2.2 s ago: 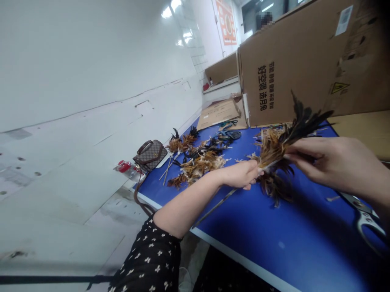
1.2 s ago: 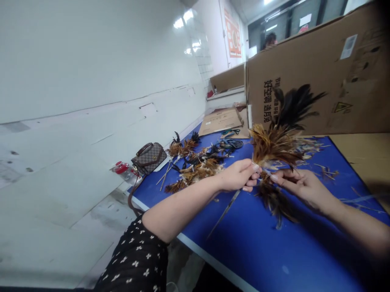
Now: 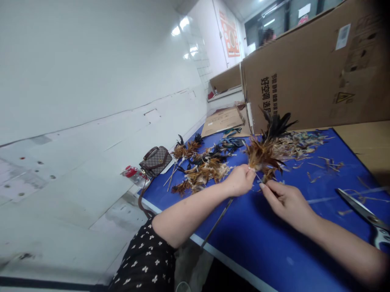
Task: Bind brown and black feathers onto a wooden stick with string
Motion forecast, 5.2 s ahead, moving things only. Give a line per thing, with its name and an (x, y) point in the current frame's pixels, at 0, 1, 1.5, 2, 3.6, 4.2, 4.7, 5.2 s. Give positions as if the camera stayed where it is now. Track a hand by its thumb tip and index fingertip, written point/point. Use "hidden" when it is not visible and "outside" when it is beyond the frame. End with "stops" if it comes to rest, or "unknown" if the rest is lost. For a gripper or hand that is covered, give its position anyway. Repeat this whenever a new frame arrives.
wooden stick with brown and black feathers: (260, 157) (290, 194) (262, 156) (257, 162) (259, 182) (251, 178) (241, 177) (242, 174)
thin white string: (259, 179) (303, 186) (333, 191) (321, 195) hidden (311, 197) (314, 193) (311, 193)
left hand: (255, 169)/(250, 179) (265, 189)/(257, 194) (268, 167)/(257, 178) (257, 170)/(251, 182) (232, 194)/(242, 186) (224, 191)/(233, 178) (221, 192)/(229, 183) (226, 189)/(232, 185)

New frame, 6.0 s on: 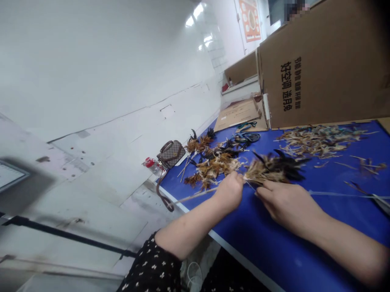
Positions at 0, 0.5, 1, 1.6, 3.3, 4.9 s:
wooden stick with brown and black feathers: (259, 174) (289, 210) (264, 152) (272, 154) (273, 164) (271, 174)
thin white string: (326, 194) (292, 183) (264, 173) (265, 176) (257, 182) (270, 185)
left hand: (244, 182)/(244, 186) (262, 197)/(269, 202) (266, 164)/(258, 174) (271, 163)/(265, 173) (244, 173)/(244, 169) (271, 178)/(268, 182)

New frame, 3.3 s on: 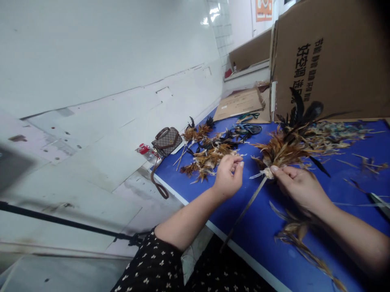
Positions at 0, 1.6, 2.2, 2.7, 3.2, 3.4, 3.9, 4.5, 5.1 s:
wooden stick with brown and black feathers: (277, 158) (272, 167) (276, 170) (281, 174) (283, 176) (281, 174) (283, 174) (284, 173) (282, 170)
thin white string: (257, 175) (269, 179) (279, 179) (278, 180) (280, 182) (279, 181) (279, 186) (278, 187) (285, 176)
left hand: (245, 165)/(245, 161) (272, 172)/(267, 175) (284, 187)/(276, 187) (285, 187)/(278, 190) (281, 190)/(277, 189) (281, 191)/(274, 189) (277, 190)/(274, 193) (277, 187)/(275, 191) (275, 189)/(269, 186)
right hand: (270, 166)/(286, 184) (261, 180)/(278, 194) (272, 177)/(287, 187) (280, 175)/(285, 181) (284, 194)/(282, 195) (281, 197)/(279, 198) (278, 190)/(278, 186) (279, 188)/(278, 190) (280, 187)/(284, 195)

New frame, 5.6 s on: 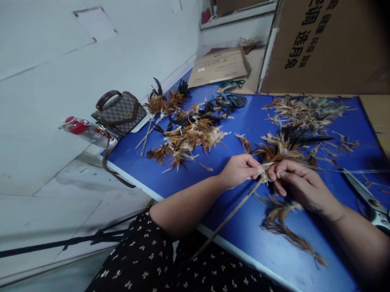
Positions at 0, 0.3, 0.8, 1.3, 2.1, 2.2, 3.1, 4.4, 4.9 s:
thin white string: (269, 164) (272, 164) (292, 169) (293, 170) (327, 181) (327, 181) (320, 171) (332, 182) (330, 181)
left hand: (271, 173)/(255, 169) (269, 165)/(256, 167) (268, 171)/(253, 170) (271, 171)/(254, 167) (278, 184)/(265, 178) (277, 182)/(265, 176) (270, 183)/(261, 179) (263, 180)/(265, 185) (267, 182)/(266, 185)
right hand: (278, 170)/(277, 179) (275, 172)/(277, 182) (278, 176)/(279, 188) (274, 181)/(272, 189) (272, 181)/(263, 169) (273, 179)/(267, 176) (272, 177)/(263, 169) (269, 180)/(269, 182) (269, 180)/(271, 180)

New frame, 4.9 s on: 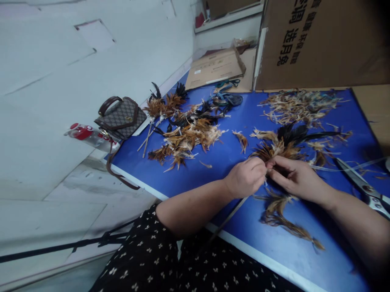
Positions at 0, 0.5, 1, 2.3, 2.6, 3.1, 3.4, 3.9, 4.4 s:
wooden stick with brown and black feathers: (273, 152) (276, 151) (280, 145) (263, 139) (260, 137) (262, 136) (261, 137) (260, 140) (264, 141)
thin white string: (323, 170) (325, 170) (337, 171) (276, 160) (273, 162) (273, 165) stops
left hand: (265, 175)/(264, 178) (258, 174)/(253, 179) (267, 162)/(259, 165) (261, 154)/(253, 162) (260, 152)/(252, 159) (258, 150)/(253, 158) (258, 153)/(252, 159) (259, 152)/(254, 156) (257, 157)/(255, 156)
right hand: (266, 173)/(268, 173) (274, 167)/(274, 171) (277, 165)/(275, 165) (288, 171)/(288, 162) (289, 176)/(285, 173) (286, 178)/(283, 178) (288, 179)/(284, 177) (290, 181)/(288, 177) (291, 182)/(287, 178)

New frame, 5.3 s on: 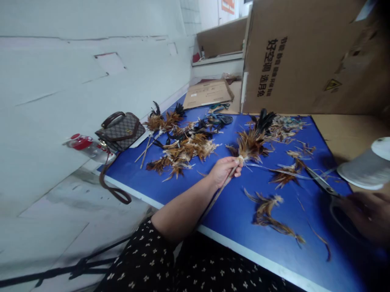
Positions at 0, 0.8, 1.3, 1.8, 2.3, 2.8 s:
wooden stick with brown and black feathers: (247, 149) (227, 134) (230, 139) (238, 147) stops
thin white string: (274, 170) (274, 170) (274, 170) (270, 165) (274, 167) (244, 159)
left hand: (243, 162)/(240, 164) (231, 149)/(228, 151) (234, 151)/(230, 155) (240, 159)/(237, 161) (238, 160)/(236, 161) (239, 160)/(231, 157)

